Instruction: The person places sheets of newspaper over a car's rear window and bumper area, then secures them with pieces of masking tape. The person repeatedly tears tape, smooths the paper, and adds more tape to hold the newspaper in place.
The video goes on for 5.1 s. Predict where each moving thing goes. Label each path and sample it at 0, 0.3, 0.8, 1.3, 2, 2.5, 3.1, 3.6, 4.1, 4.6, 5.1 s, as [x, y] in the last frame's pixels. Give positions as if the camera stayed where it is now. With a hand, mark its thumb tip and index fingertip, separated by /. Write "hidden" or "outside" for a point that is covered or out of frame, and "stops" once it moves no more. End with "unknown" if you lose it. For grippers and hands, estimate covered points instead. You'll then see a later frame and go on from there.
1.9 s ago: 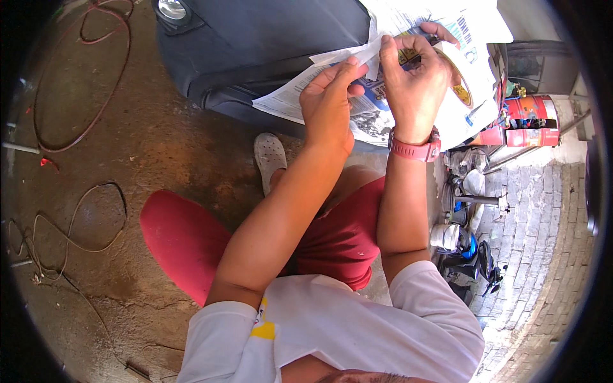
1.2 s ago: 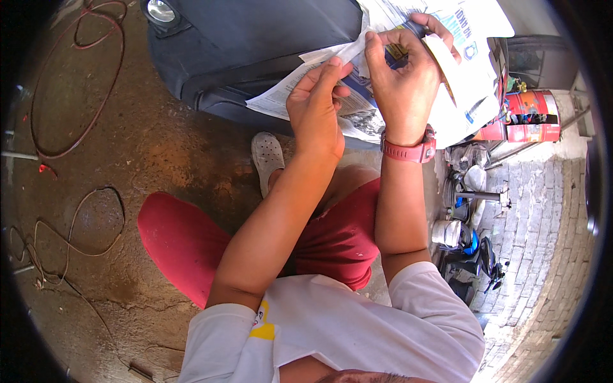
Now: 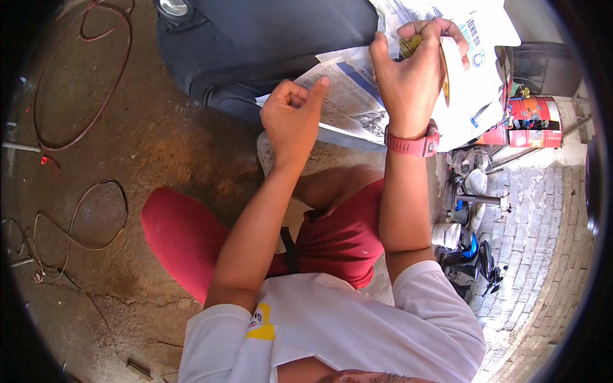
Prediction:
roll of masking tape: [450, 71] [454, 73] [453, 89] [320, 131] [378, 135] [413, 172] [434, 229] [424, 259] [409, 242] stops
left hand: [323, 81]/[310, 104] [314, 97]/[303, 88] [310, 108]/[315, 63] [290, 110]/[294, 99] [254, 131]/[243, 115] [265, 128]/[257, 103] [273, 117]/[263, 106] [249, 110]/[253, 101] [238, 112]/[251, 102] [263, 118]/[277, 108] [294, 122]/[305, 114]
right hand: [384, 38]/[409, 36] [386, 33]/[414, 21] [382, 48]/[415, 33] [320, 145]/[316, 104] [370, 150]/[374, 112] [402, 175]/[416, 151] [425, 234]/[445, 223] [418, 258]/[431, 253] [400, 242]/[408, 234] [396, 243]/[402, 237] [396, 248]/[402, 243]

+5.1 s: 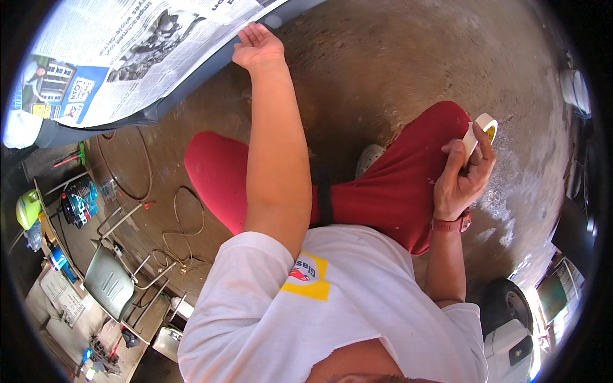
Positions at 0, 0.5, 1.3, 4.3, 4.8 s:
roll of masking tape: [482, 134] [484, 142] [480, 151] hidden hidden
left hand: [232, 49]/[240, 30] [258, 24]/[270, 8] outside unknown
right hand: [457, 142]/[472, 126] [459, 149]/[475, 132] [452, 161]/[467, 148] [260, 153]/[299, 79] [94, 239]/[133, 209]

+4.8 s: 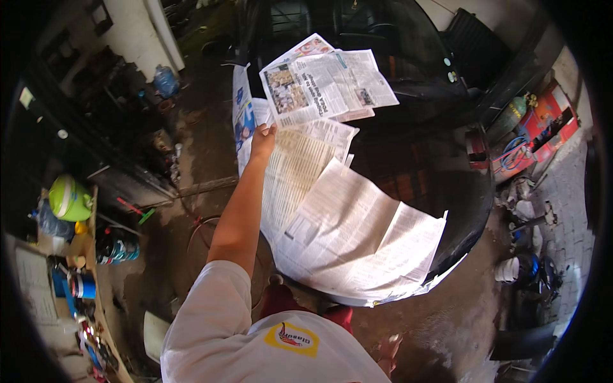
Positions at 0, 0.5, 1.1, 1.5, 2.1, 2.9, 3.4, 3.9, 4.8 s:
roll of masking tape: hidden hidden [355, 346] [360, 349] [368, 362] outside outside outside outside
newspaper sheet with dense print: [321, 86] [332, 91] [320, 154] [325, 201] [345, 259] [301, 377] outside outside outside
left hand: [274, 123]/[264, 124] [285, 112]/[280, 112] [283, 207]/[288, 199] [285, 249]/[283, 244] [308, 339]/[306, 330] outside outside outside outside
right hand: [382, 337]/[394, 331] [344, 343]/[361, 341] [345, 338]/[365, 332] [353, 344]/[371, 338] [363, 357]/[371, 351] outside outside outside outside

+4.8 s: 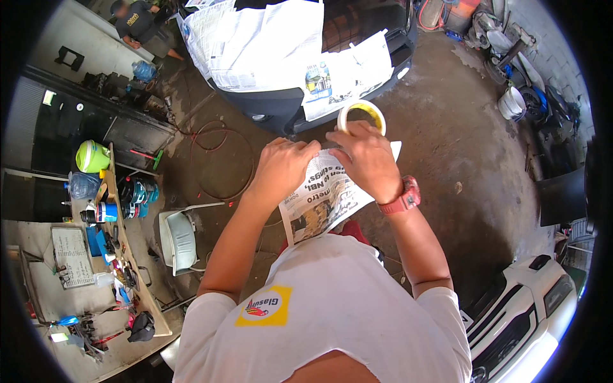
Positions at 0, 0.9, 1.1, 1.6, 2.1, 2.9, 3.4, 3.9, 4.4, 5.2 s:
roll of masking tape: [361, 120] [391, 83] [391, 70] [456, 123] [358, 57] [350, 47] [343, 40] [425, 103] [418, 100] [430, 119]
newspaper sheet with dense print: [324, 191] [333, 167] [312, 143] [252, 30] [255, 28] [246, 64] [309, 49] [412, 82] [387, 108] [385, 119]
torn half sheet of newspaper: hidden hidden hidden [432, 31] outside outside hidden hidden hidden hidden
left hand: [314, 154]/[309, 155] [295, 124]/[281, 129] [274, 100]/[264, 109] [223, 44]/[230, 50] [238, 47]/[247, 47] [222, 71]/[221, 71] [308, 54]/[308, 53] [397, 93]/[403, 88] [378, 120]/[375, 118] [345, 136]/[347, 129]
right hand: [337, 150]/[335, 137] [371, 112]/[372, 108] [380, 100]/[372, 92] [475, 106]/[471, 111] [371, 40]/[369, 42] outside [327, 64]/[328, 41] [420, 92]/[422, 84] [414, 74]/[413, 78] [430, 98]/[434, 103]

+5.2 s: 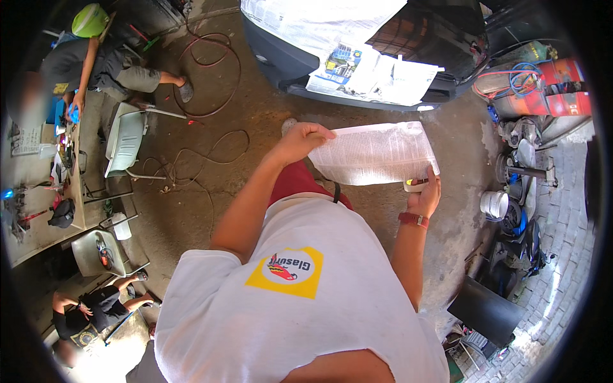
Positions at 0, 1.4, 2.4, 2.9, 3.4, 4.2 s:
roll of masking tape: [415, 184] [371, 161] [367, 147] [371, 165] [371, 144] hidden
newspaper sheet with dense print: [374, 153] [341, 161] [330, 155] [342, 126] [354, 115] [333, 127]
left hand: [323, 143]/[330, 138] [350, 147]/[356, 140] [342, 145]/[344, 139] [362, 94]/[357, 90] [400, 93]/[392, 87] [353, 160]/[356, 150]
right hand: [431, 166]/[430, 174] [364, 158]/[368, 159] [356, 139]/[363, 143] [369, 168]/[378, 149] [365, 141]/[354, 139] [361, 170]/[360, 166]

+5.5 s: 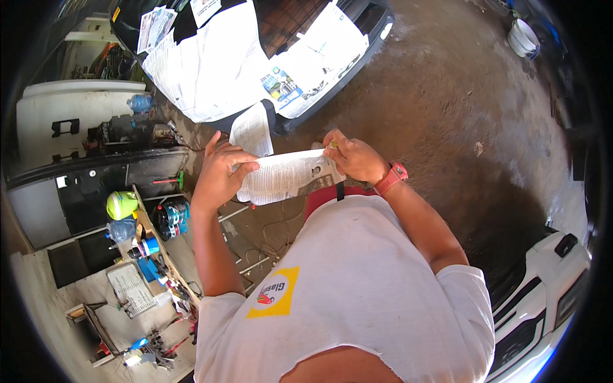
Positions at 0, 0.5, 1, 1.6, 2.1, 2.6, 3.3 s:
roll of masking tape: [332, 146] [384, 113] [311, 129] [295, 106] [283, 85] [268, 103] [246, 103]
newspaper sheet with dense print: [283, 172] [270, 151] [304, 169] [299, 166] [294, 137] [297, 120] [291, 115]
left hand: [257, 166]/[254, 164] [253, 177]/[251, 162] [304, 190]/[297, 164] [297, 173]/[295, 168] [286, 151]/[289, 151] [293, 128]/[294, 129] [293, 126]/[294, 125]
right hand: [327, 150]/[332, 146] [374, 110]/[384, 98] [313, 161]/[308, 153] [301, 128]/[299, 124] [294, 102]/[291, 98] [281, 110]/[277, 109] [259, 105]/[255, 102]

